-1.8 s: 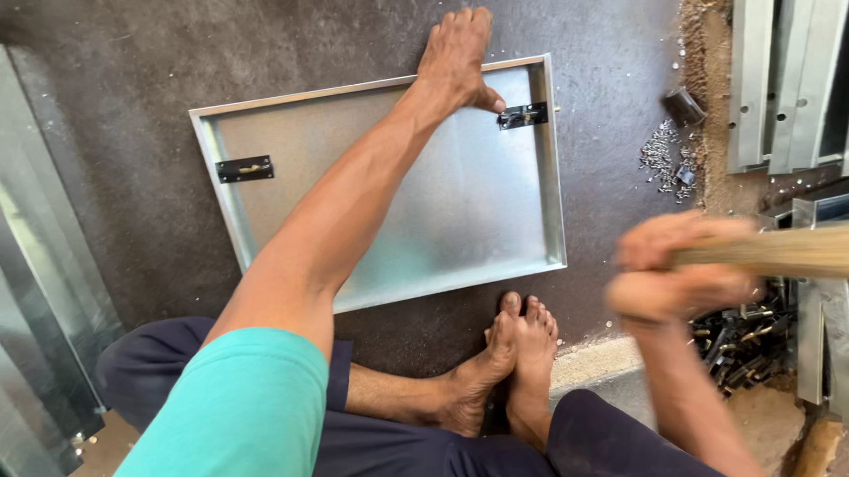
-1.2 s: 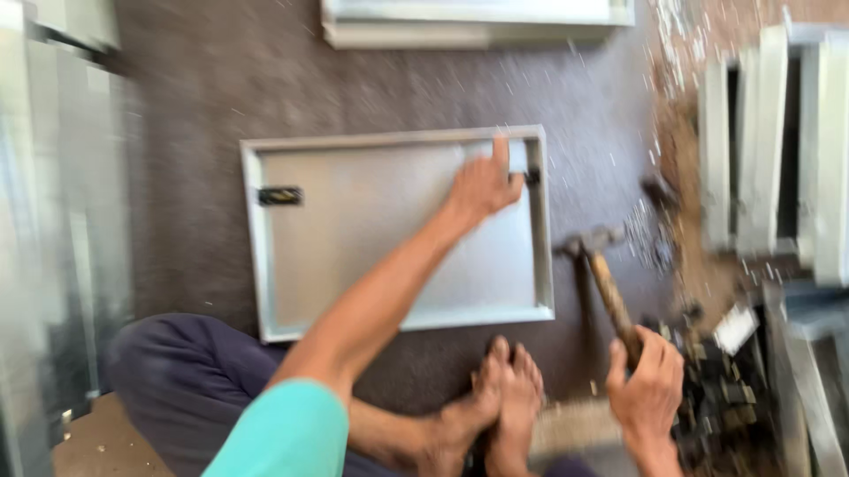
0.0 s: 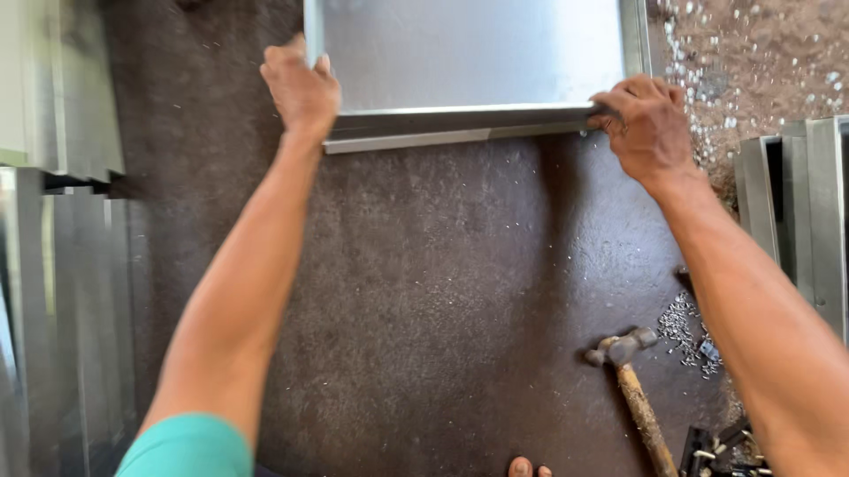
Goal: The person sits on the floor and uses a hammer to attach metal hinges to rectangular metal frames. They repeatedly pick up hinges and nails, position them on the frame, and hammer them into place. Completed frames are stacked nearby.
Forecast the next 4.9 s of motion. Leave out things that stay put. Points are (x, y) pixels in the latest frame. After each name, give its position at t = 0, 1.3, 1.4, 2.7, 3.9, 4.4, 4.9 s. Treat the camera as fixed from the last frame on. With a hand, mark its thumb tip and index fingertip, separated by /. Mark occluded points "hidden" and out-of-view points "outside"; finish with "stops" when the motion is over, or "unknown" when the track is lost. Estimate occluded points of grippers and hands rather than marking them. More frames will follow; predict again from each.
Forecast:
metal tray with two latches: (471, 33) (469, 239) (469, 239) hidden hidden hidden hidden
metal tray with bluish smudge: hidden (381, 369) (355, 371) (359, 352) (372, 376) (392, 393) (392, 393)
wooden-handled hammer: (639, 404) (639, 404) (639, 404) (639, 404) (639, 404) (639, 404) (657, 460)
black latch with brass bolt: hidden hidden hidden (445, 389) (510, 402) (530, 395) (527, 397)
slim grey metal tool: hidden hidden hidden hidden (469, 401) (491, 397) (493, 397)
left hand: (329, 68)/(308, 43) (271, 424)/(265, 358) (232, 430)/(220, 361) (441, 402)/(441, 377) (495, 409)/(495, 392) (517, 403)/(515, 388) (518, 399)/(509, 396)
right hand: (596, 118)/(597, 110) outside/(515, 474) (508, 473)/(475, 464) (702, 405)/(708, 406) (528, 426)/(543, 432) (576, 445)/(593, 439) outside

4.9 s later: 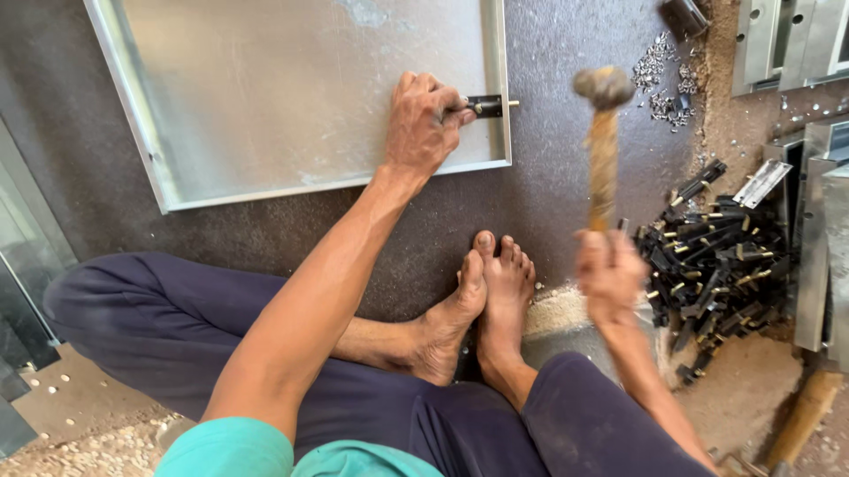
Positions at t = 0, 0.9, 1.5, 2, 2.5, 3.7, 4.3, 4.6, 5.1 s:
wooden-handled hammer: (604, 172) (693, 176) (688, 232) (687, 163) (639, 157) (590, 218) (606, 167) (820, 257) (608, 229)
black latch with brass bolt: (480, 106) (492, 107) (466, 105) (487, 107) (494, 95) (483, 107) (486, 111) (488, 112) (469, 118)
thin steel rod punch: hidden (628, 244) (560, 79) (498, 82) (503, 79) (585, 240) stops
thick steel cylinder punch: hidden hidden hidden hidden hidden (485, 81) (499, 94) (498, 92) (553, 174)
left hand: (471, 112)/(462, 111) (489, 133)/(495, 107) (546, 119)/(569, 109) (488, 89)/(501, 68) (491, 86)/(505, 67) (480, 88)/(491, 56) (482, 97)/(503, 76) (484, 96)/(501, 75) (489, 135)/(485, 102)
right hand: (593, 235)/(588, 248) (653, 252)/(627, 265) (665, 291)/(634, 309) (656, 261)/(629, 282) (600, 228)/(590, 252) (593, 274)/(577, 299) (575, 232)/(568, 263) (683, 252)/(653, 251) (624, 269)/(640, 279)

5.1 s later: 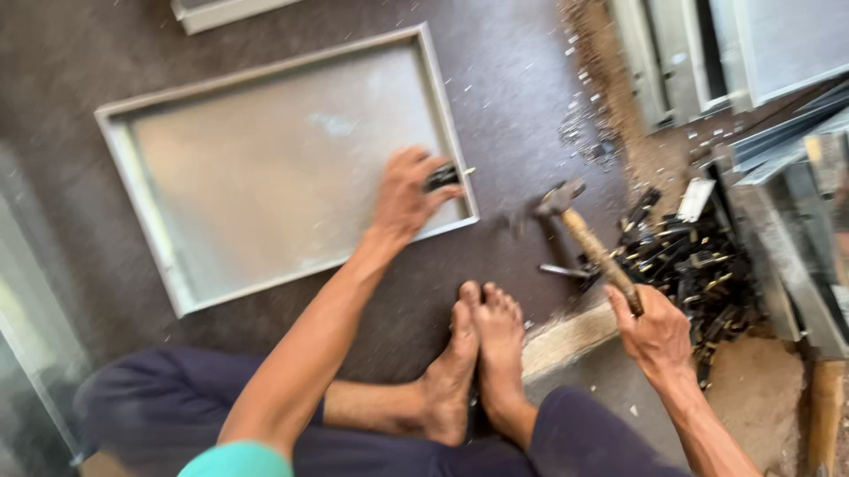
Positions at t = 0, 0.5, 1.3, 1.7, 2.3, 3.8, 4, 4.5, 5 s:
metal tray with bluish smudge: (292, 166) (300, 166) (319, 166) (317, 167) (315, 169) (305, 160) (305, 160) (305, 160) (283, 155)
wooden-handled hammer: (593, 248) (594, 234) (583, 225) (610, 215) (508, 207) (508, 205) (552, 167) (703, 214) (565, 206)
black latch with brass bolt: (444, 176) (435, 175) (456, 143) (456, 143) (456, 143) (444, 144) (442, 145) (446, 144) (112, 168)
thick steel cylinder punch: (526, 208) (598, 277) stops
left hand: (464, 187)/(455, 161) (451, 241)/(414, 174) (440, 223)/(420, 213) (434, 219)/(419, 215) (435, 216)/(423, 211) (430, 136)/(413, 123) (425, 139)/(413, 122) (422, 137)/(416, 124) (452, 135)/(417, 116)
right hand: (615, 281)/(634, 289) (581, 121)/(584, 120) (566, 231)/(573, 218) (620, 258)/(627, 265) (518, 258)/(529, 276) (524, 251)/(525, 271) (538, 247)/(535, 266) (579, 253)/(564, 240) (580, 253)/(595, 259)

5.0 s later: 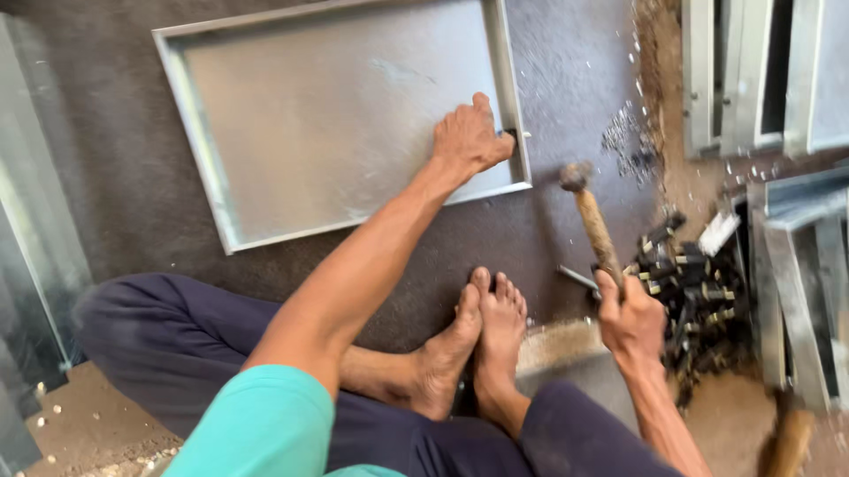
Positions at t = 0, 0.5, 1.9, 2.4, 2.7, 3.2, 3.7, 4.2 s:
metal tray with bluish smudge: (348, 119) (436, 98) (320, 147) (320, 147) (320, 147) (320, 147) (347, 135) (405, 117)
black latch with brass bolt: hidden hidden hidden (418, 128) (464, 114) (475, 107) (490, 111) (491, 109)
slim grey metal tool: hidden hidden (513, 218) (458, 151) (427, 113) (434, 110) (449, 112) (450, 111)
left hand: (513, 143)/(483, 117) (473, 159)/(467, 112) (482, 217)/(474, 199) (411, 144)/(411, 111) (449, 117)/(459, 97) (467, 115)/(470, 99) (476, 118)/(478, 102) (482, 114)/(480, 104)
right hand: (606, 283)/(615, 292) (516, 240)/(534, 209) (614, 216)/(622, 208) (637, 139)/(641, 144) (627, 123)/(622, 125) (504, 116)/(518, 121) (500, 126)/(513, 131) (612, 268)/(631, 266)

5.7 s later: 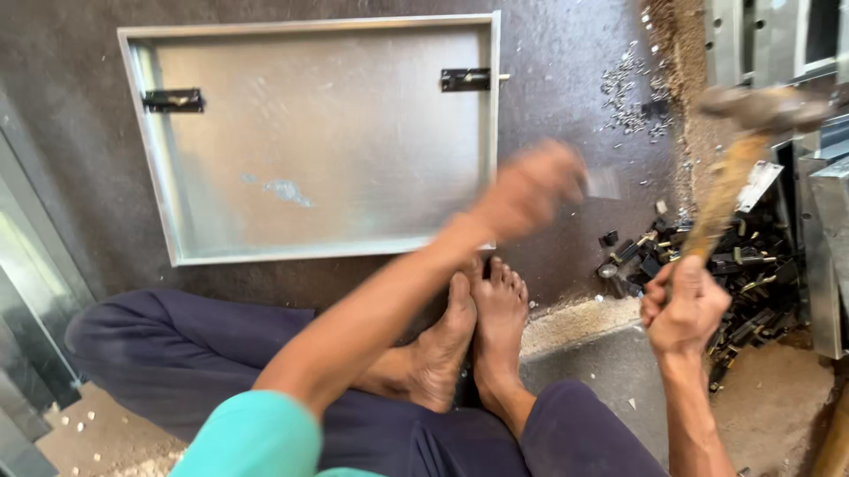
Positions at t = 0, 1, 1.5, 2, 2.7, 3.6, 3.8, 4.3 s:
metal tray with bluish smudge: (318, 139) (318, 139) (318, 139) (318, 139) (318, 139) (318, 139) (320, 148) (335, 135)
wooden-handled hammer: (723, 192) (609, 119) (725, 146) (716, 214) (717, 140) (616, 228) (640, 255) (649, 201)
black latch with brass bolt: (466, 80) (510, 75) (504, 53) (504, 53) (507, 67) (479, 80) (485, 74) (482, 52)
thin steel rod punch: (597, 183) (514, 55) (522, 147) (530, 252) stops
thick steel cylinder punch: (612, 278) (612, 278) (612, 278) (579, 175) (518, 48) (496, 47) (589, 188) (589, 188)
left hand: (553, 184)/(573, 169) (493, 49)/(514, 35) (536, 134)/(549, 112) (579, 196)/(596, 181) (510, 61)/(521, 47) (495, 65)/(505, 52) (486, 102)/(476, 51) (459, 76)/(450, 49)
right hand: (690, 259)/(657, 285) (619, 191)/(621, 224) (718, 225)/(687, 259) (699, 281)/(672, 308) (682, 247)/(649, 267) (625, 280)/(632, 300) (639, 298)/(652, 288) (596, 210)/(602, 199)

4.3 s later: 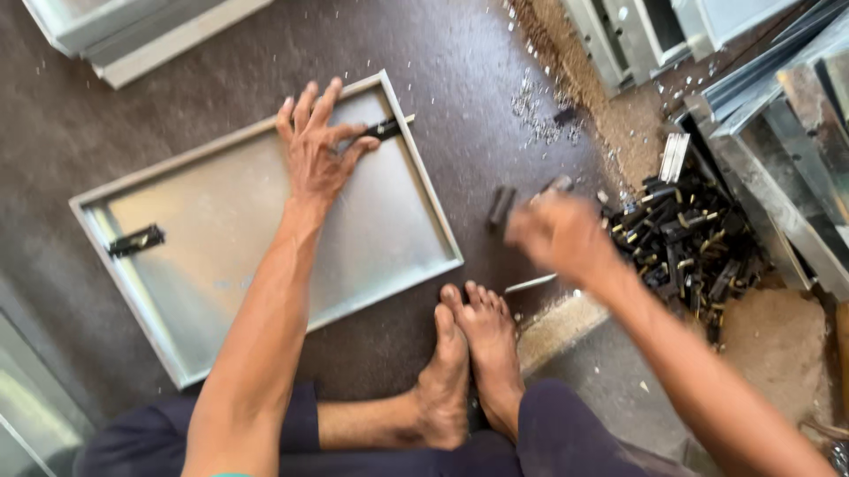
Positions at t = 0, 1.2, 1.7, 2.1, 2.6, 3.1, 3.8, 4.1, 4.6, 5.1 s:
metal tray with bluish smudge: (272, 228) (298, 247) (305, 235) (307, 226) (319, 234) (316, 232) (321, 234) (315, 234) (314, 228) (321, 224)
wooden-handled hammer: (564, 212) (578, 253) (603, 254) (454, 203) (474, 197) (463, 188) (468, 193) (468, 189) (453, 190) (520, 210)
black latch with brass bolt: (379, 131) (397, 141) (397, 141) (407, 129) (423, 129) (414, 130) (420, 137) (418, 135) (414, 128) (417, 124)
slim grey metal tool: hidden (353, 330) (365, 305) hidden hidden hidden hidden hidden hidden hidden
left hand: (377, 149)/(363, 131) (382, 315)/(356, 323) (385, 294)/(369, 301) (385, 126)/(348, 72) (397, 132)/(364, 86) (394, 139)/(361, 83) (396, 133)/(351, 60) (396, 136)/(351, 58) (393, 132)/(349, 56) (393, 129)/(359, 72)
right hand: (523, 230)/(526, 220) (562, 247)/(572, 227) (617, 284)/(641, 269) (490, 252)/(495, 261) (500, 247)/(508, 277) (486, 243)/(496, 265) (499, 239)/(500, 263) (484, 238)/(498, 269) (489, 235)/(495, 254) (532, 264)/(532, 288)

